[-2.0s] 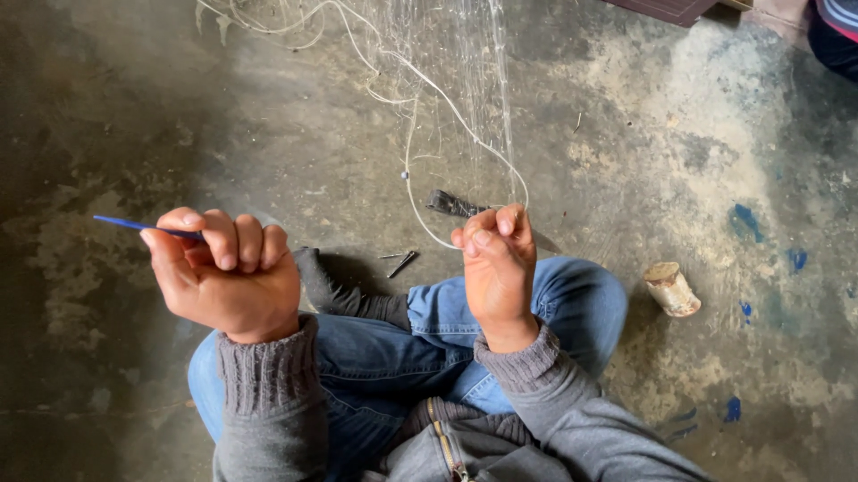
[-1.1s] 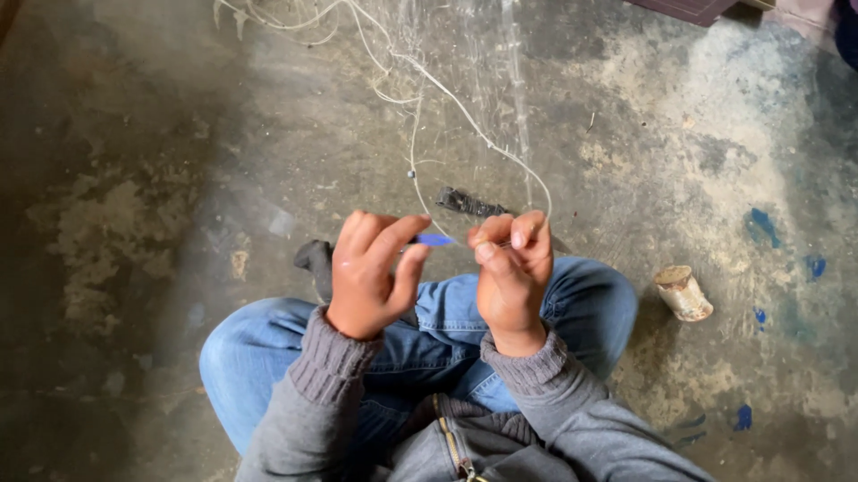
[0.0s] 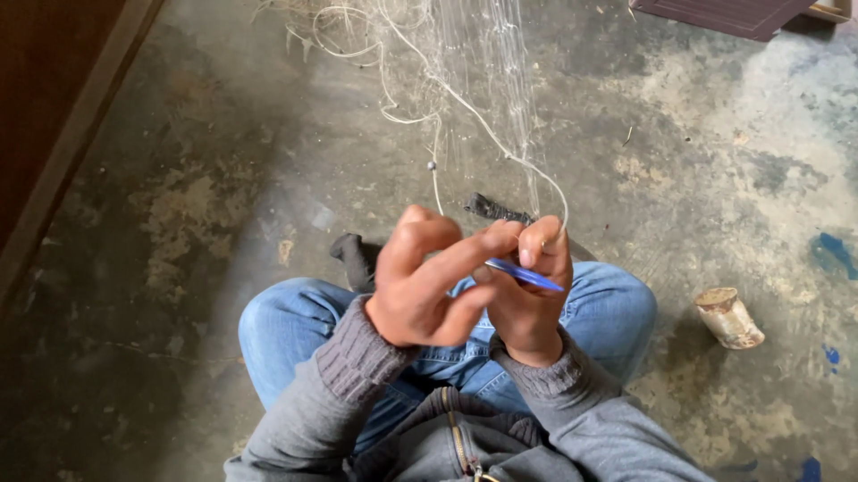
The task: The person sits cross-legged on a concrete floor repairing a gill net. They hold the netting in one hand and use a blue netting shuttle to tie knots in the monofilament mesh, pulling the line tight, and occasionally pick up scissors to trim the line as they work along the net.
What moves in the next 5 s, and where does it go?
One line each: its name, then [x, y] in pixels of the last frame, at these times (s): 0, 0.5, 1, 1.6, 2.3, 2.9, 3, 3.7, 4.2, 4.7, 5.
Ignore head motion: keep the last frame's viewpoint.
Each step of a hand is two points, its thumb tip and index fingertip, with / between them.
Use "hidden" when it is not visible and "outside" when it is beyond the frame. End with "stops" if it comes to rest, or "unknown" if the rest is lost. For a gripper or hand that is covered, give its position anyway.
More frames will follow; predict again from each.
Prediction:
blue netting shuttle: [516, 272] [492, 338] [428, 282] [444, 261] [465, 390] outside outside [454, 336] [395, 272] [355, 355] [433, 345]
monofilament gill net with white cord: [480, 114] [496, 120] [475, 116] [541, 104] [497, 148] [435, 192] [427, 194] [446, 145] [515, 150] [469, 165] [472, 169]
left hand: [478, 288]/[492, 247] [479, 339]/[491, 327] [414, 286]/[432, 278] [460, 270]/[469, 263] [461, 370]/[492, 371] outside/[432, 459] outside/[429, 454] [446, 337]/[449, 316] [399, 297]/[406, 287] [378, 373]/[416, 362] [388, 331]/[427, 334]
right hand: [478, 264]/[527, 265] [496, 253]/[538, 245] [487, 252]/[525, 239] [557, 224]/[584, 208] [517, 276]/[552, 261] [435, 330]/[485, 312] [429, 338]/[479, 317] [510, 311]/[484, 323] [535, 281]/[532, 273] [466, 301]/[484, 281] [485, 269]/[479, 283]

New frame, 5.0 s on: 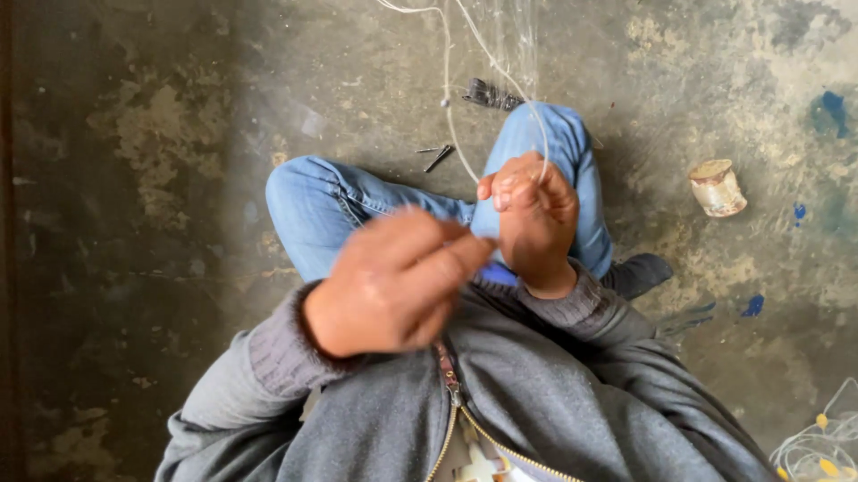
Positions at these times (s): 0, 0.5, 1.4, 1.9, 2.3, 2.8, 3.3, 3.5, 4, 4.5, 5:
blue netting shuttle: [491, 273] [500, 194] [471, 285] [497, 235] [471, 207] [453, 185] [465, 197] [454, 167] [411, 312] [525, 138] [528, 248]
monofilament gill net with white cord: [503, 74] [505, 58] [551, 68] [547, 74] [524, 79] [533, 72] [566, 66] [580, 65] [578, 62] [551, 74] [556, 66]
left hand: [449, 265]/[482, 262] [484, 191]/[490, 184] [458, 275]/[477, 261] [489, 243]/[503, 240] [461, 212]/[472, 204] [438, 194]/[427, 172] [482, 191]/[493, 183] [484, 175]/[484, 155] [449, 292]/[459, 245] [513, 123]/[498, 125] [539, 296]/[540, 298]
right hand: [519, 186]/[511, 198] [547, 184]/[527, 207] [570, 172]/[560, 170] [559, 184]/[555, 179] [543, 198]/[543, 197] [553, 195]/[551, 194] [577, 172]/[577, 168] [583, 168]/[586, 163] [588, 168]/[588, 163] [579, 188]/[574, 186] [576, 189]/[575, 178]

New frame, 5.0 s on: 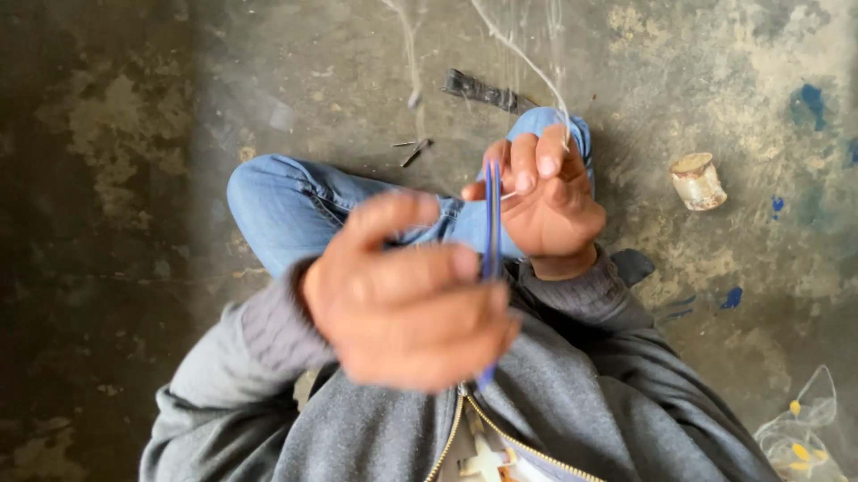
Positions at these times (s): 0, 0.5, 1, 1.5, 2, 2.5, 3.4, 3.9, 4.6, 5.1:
blue netting shuttle: [492, 261] [436, 426] [391, 371] [510, 345] [443, 379] [467, 163] [457, 271] [435, 300] [418, 225] [427, 241]
monofilament gill net with white cord: [526, 60] [513, 50] [560, 51] [542, 60] [532, 56] [515, 57] [494, 61] [513, 57] [502, 58] [459, 74]
left hand: [504, 313]/[504, 316] [452, 404]/[458, 403] outside/[435, 416] [523, 432]/[549, 434] [427, 462]/[433, 466] [454, 168]/[461, 152] [444, 262]/[462, 247] [456, 343]/[459, 345] [431, 221]/[439, 201] [432, 234]/[442, 221]
right hand: [547, 192]/[547, 181] [524, 182]/[536, 175] [528, 170]/[567, 158] [527, 211]/[543, 178] [557, 185]/[532, 169] [515, 196]/[522, 177] [518, 171]/[518, 170] [508, 151]/[516, 143] [496, 142]/[505, 131] [477, 153]/[460, 125]

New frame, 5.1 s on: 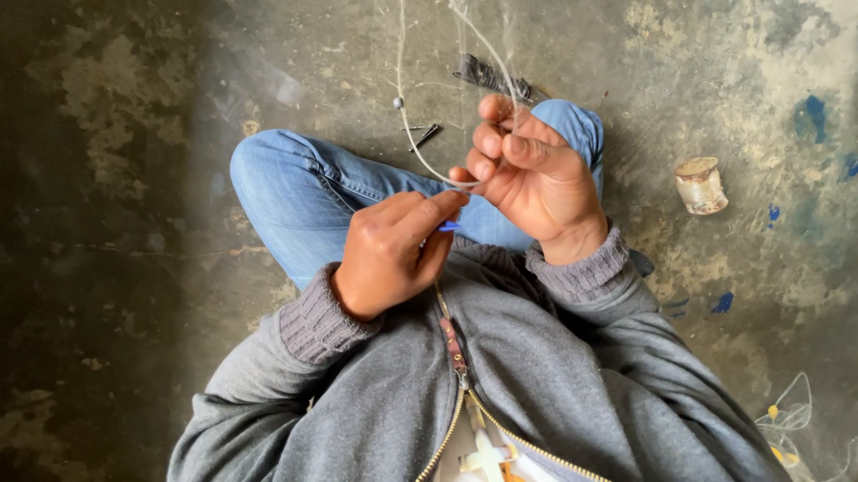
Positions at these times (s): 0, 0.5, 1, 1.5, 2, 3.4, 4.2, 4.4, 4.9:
blue netting shuttle: [446, 226] [442, 235] [446, 238] [456, 244] [486, 262] [256, 85] [471, 239] [478, 210] [453, 153]
monofilament gill net with white cord: [493, 56] [522, 49] [577, 49] [567, 58] [594, 63] [561, 57] [571, 41] [576, 39] [567, 39]
left hand: [452, 220]/[464, 206] [448, 227]/[463, 213] [454, 231]/[468, 218] [468, 235]/[480, 218] [489, 273]/[511, 233] [266, 86]/[286, 64] [461, 239]/[493, 215] [471, 221]/[496, 215] [436, 171]/[440, 152]
right hand: [505, 139]/[488, 110] [523, 150]/[514, 151] [614, 162]/[582, 175] [583, 167]/[566, 162] [519, 176]/[571, 162] [572, 135]/[546, 151] [572, 158]/[564, 152] [549, 159]/[570, 152] [550, 172]/[572, 167]

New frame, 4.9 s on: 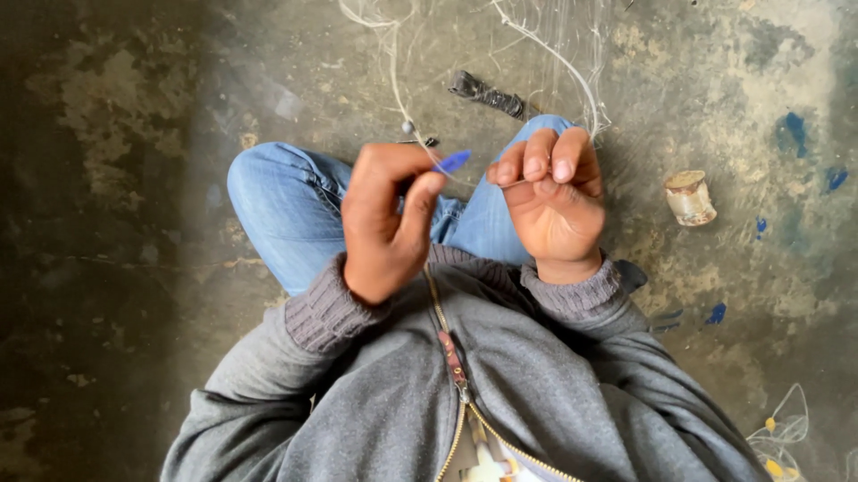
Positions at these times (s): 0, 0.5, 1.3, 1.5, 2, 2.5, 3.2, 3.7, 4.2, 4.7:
blue netting shuttle: [450, 163] [455, 169] [472, 122] [477, 182] [482, 302] [545, 330] [513, 245] [469, 222] [458, 208] [403, 341]
monofilament gill net with white cord: [556, 59] [567, 49] [550, 56] [545, 56] [558, 52] [572, 52] [552, 57] [557, 55] [559, 53] [582, 52]
left hand: [434, 181]/[438, 163] [485, 182]/[480, 189] [444, 120]/[459, 115] [453, 171]/[461, 160] [490, 354]/[513, 351] [546, 334]/[565, 329] [498, 253]/[518, 223] [474, 264]/[490, 265] [458, 241]/[476, 233] [423, 306]/[433, 304]
right hand: [543, 184]/[564, 179] [555, 179]/[570, 178] [549, 200]/[565, 193] [550, 189]/[565, 183] [565, 178]/[578, 168] [527, 189]/[564, 168] [560, 183]/[560, 176] [546, 145]/[560, 143] [553, 144]/[568, 128] [575, 159]/[596, 142]

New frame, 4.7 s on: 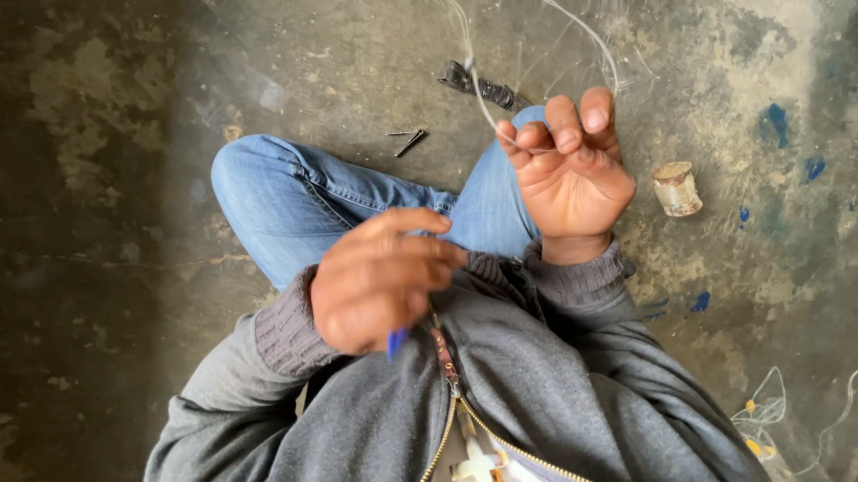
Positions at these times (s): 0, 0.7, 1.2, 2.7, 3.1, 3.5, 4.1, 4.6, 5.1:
blue netting shuttle: [397, 340] [459, 221] [473, 232] [383, 152] [438, 204] [461, 214] [487, 251] [482, 145] [508, 179]
monofilament gill net with white cord: [576, 40] [550, 49] [550, 50] [513, 47] [546, 57] [557, 58] [555, 56] [540, 57] [501, 51]
left hand: [417, 305]/[427, 302] [448, 230]/[460, 218] [464, 241]/[474, 230] [410, 154]/[421, 144] [463, 203]/[470, 185] [450, 221]/[487, 194] [486, 258]/[508, 241] [452, 150]/[474, 130] [513, 191]/[520, 177]
right hand: [569, 151]/[590, 133] [544, 156]/[559, 136] [539, 154]/[553, 128] [536, 112]/[515, 135] [567, 131]/[547, 140] [534, 156]/[532, 147] [483, 164]/[521, 148] [555, 145]/[533, 176] [514, 148]/[477, 158]

